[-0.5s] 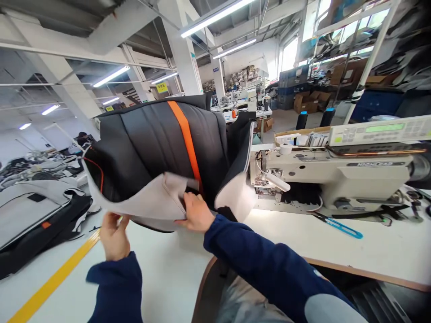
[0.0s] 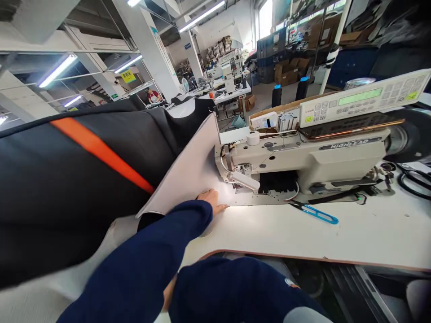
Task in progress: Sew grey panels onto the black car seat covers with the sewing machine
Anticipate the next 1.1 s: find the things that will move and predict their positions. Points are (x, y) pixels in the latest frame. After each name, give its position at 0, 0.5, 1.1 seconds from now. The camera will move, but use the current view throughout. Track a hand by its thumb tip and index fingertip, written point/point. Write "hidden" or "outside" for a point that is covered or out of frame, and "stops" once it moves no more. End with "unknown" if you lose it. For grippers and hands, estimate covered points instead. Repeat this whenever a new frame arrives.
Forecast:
black car seat cover with orange stripe and grey panels: (111, 184) (120, 177) (120, 199)
left hand: (231, 207)/(221, 199) (212, 195)/(213, 187) (211, 207)/(218, 204)

